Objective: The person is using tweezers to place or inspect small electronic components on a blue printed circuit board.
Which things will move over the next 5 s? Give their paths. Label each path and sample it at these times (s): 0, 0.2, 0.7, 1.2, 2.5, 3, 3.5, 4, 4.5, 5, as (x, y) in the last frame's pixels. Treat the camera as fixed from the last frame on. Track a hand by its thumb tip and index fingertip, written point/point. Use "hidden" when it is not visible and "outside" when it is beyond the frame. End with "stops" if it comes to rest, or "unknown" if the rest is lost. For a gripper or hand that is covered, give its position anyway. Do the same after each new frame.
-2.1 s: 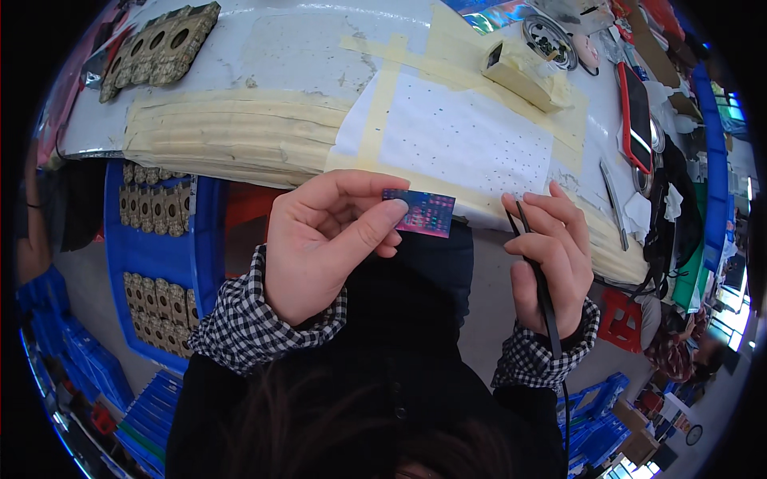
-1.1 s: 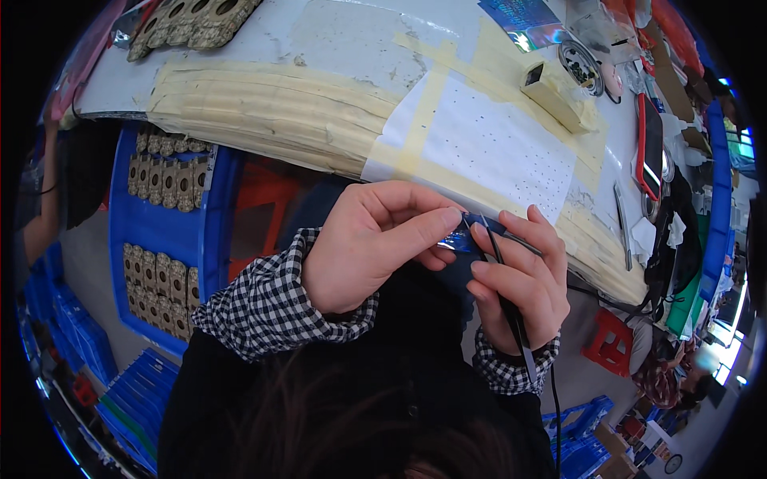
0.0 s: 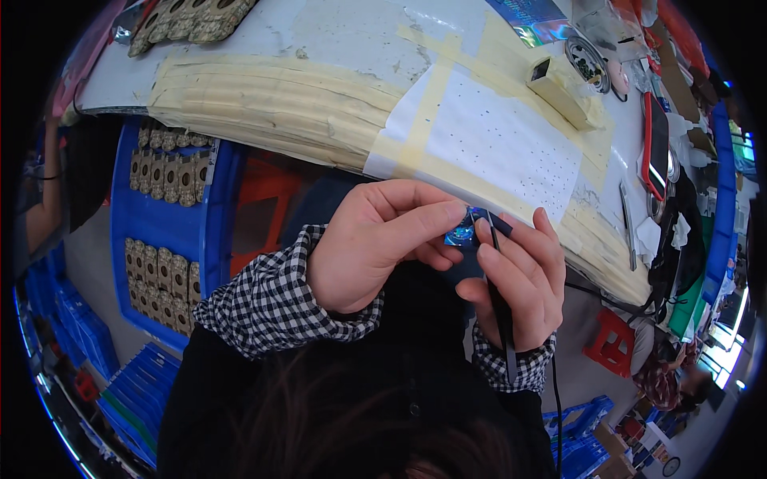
small blue holographic sheet: (476, 228) (477, 225) (477, 224) (469, 224) (492, 208) (487, 204) stops
black tweezers: (500, 299) (495, 302) (492, 300) (552, 278) (550, 288) (528, 274) (519, 278) (511, 277) (512, 280) (513, 283)
left hand: (445, 206)/(464, 210) (444, 205)/(463, 209) (443, 204)/(462, 208) (438, 203)/(450, 206) (467, 188)/(472, 191) (469, 182)/(475, 187) stops
right hand: (452, 279)/(477, 247) (456, 269)/(473, 236) (455, 270)/(461, 244) (513, 257)/(537, 220) (517, 269)/(523, 258) (496, 249)/(494, 228) (491, 243)/(486, 226) (483, 246)/(482, 228) (484, 257)/(489, 228) (467, 268)/(486, 224)

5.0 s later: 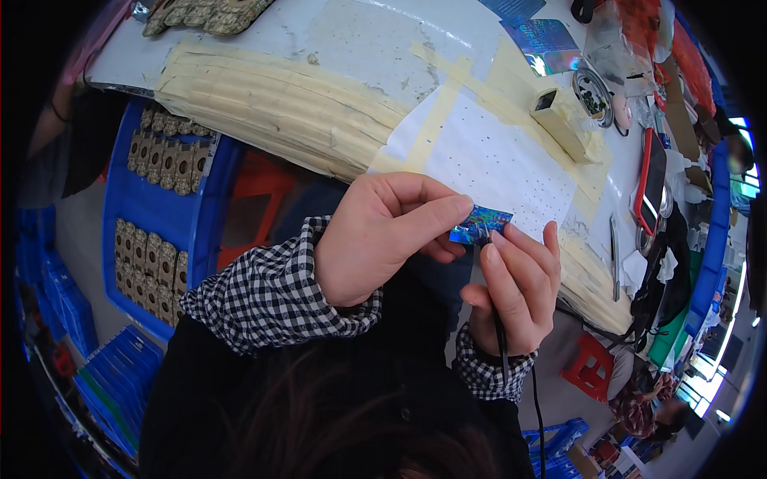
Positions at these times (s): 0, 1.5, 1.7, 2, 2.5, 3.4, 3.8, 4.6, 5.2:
black tweezers: (495, 307) (549, 266) (544, 269) (579, 289) (508, 302) (524, 297) (515, 296) (512, 296) (488, 299)
right hand: (452, 288)/(475, 248) (531, 227)/(542, 199) (534, 228)/(530, 209) (554, 250)/(554, 238) (476, 277)/(474, 258) (495, 275)/(495, 254) (484, 270)/(486, 251) (483, 268)/(485, 249) (453, 269)/(480, 231)

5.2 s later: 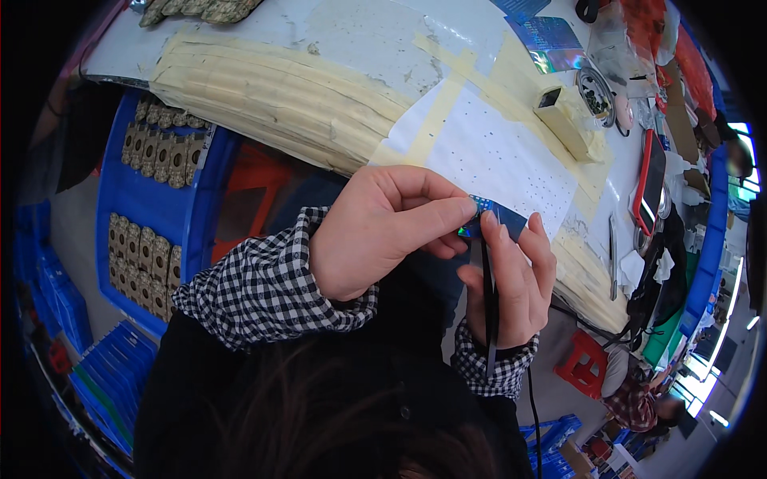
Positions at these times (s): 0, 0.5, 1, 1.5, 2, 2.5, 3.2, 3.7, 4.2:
black tweezers: (490, 297) (489, 298) (525, 301) (566, 257) (557, 250) (531, 317) (505, 299) stops
right hand: (454, 266)/(483, 228) (453, 266)/(469, 233) (494, 285)/(512, 237) (546, 217)/(562, 190) (549, 212)/(547, 195) (496, 278)/(511, 268) (474, 257)/(479, 248) (467, 258)/(475, 243) (465, 259)/(474, 242)

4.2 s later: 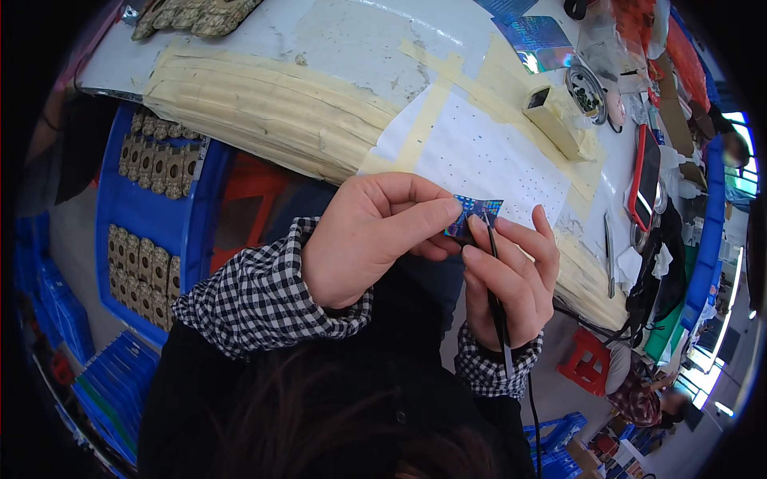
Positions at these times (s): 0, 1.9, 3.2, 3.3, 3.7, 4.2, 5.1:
black tweezers: (496, 297) (491, 301) (556, 267) (561, 256) (557, 247) (531, 309) (502, 300)
right hand: (457, 263)/(464, 246) (456, 266)/(466, 243) (539, 222)/(557, 193) (543, 215)/(556, 186) (547, 207)/(548, 192) (499, 282)/(513, 262) (469, 266)/(481, 246)

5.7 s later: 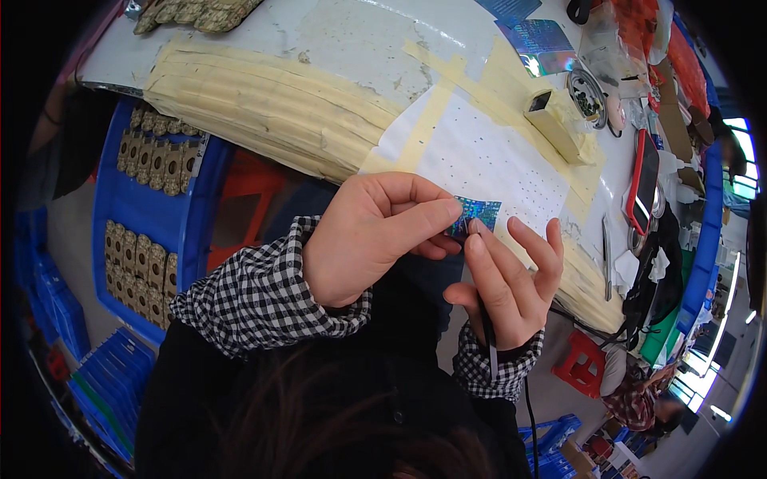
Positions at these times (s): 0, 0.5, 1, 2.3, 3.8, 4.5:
black tweezers: (483, 303) (481, 303) (480, 303) (553, 253) (520, 296) (524, 298)
right hand: (441, 286)/(462, 239) (439, 285)/(458, 243) (440, 285)/(455, 243) (540, 215)/(543, 188) (494, 272)/(492, 239) (496, 266)/(492, 237)

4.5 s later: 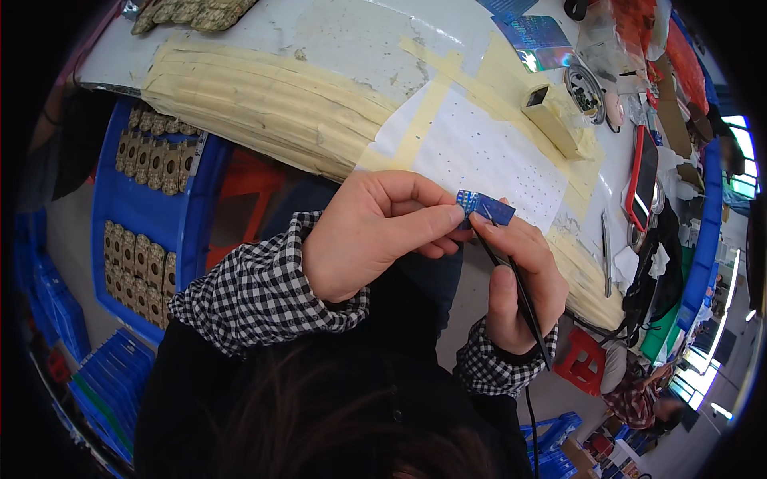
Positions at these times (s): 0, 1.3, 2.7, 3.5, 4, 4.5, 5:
black tweezers: (523, 293) (518, 288) (496, 297) (560, 279) (560, 255) (576, 296) (508, 298)
right hand: (494, 262)/(490, 232) (487, 278)/(494, 222) (452, 276)/(464, 242) (532, 253)/(551, 222) (548, 221)/(551, 205) (555, 260)/(552, 251) (477, 269)/(474, 255)

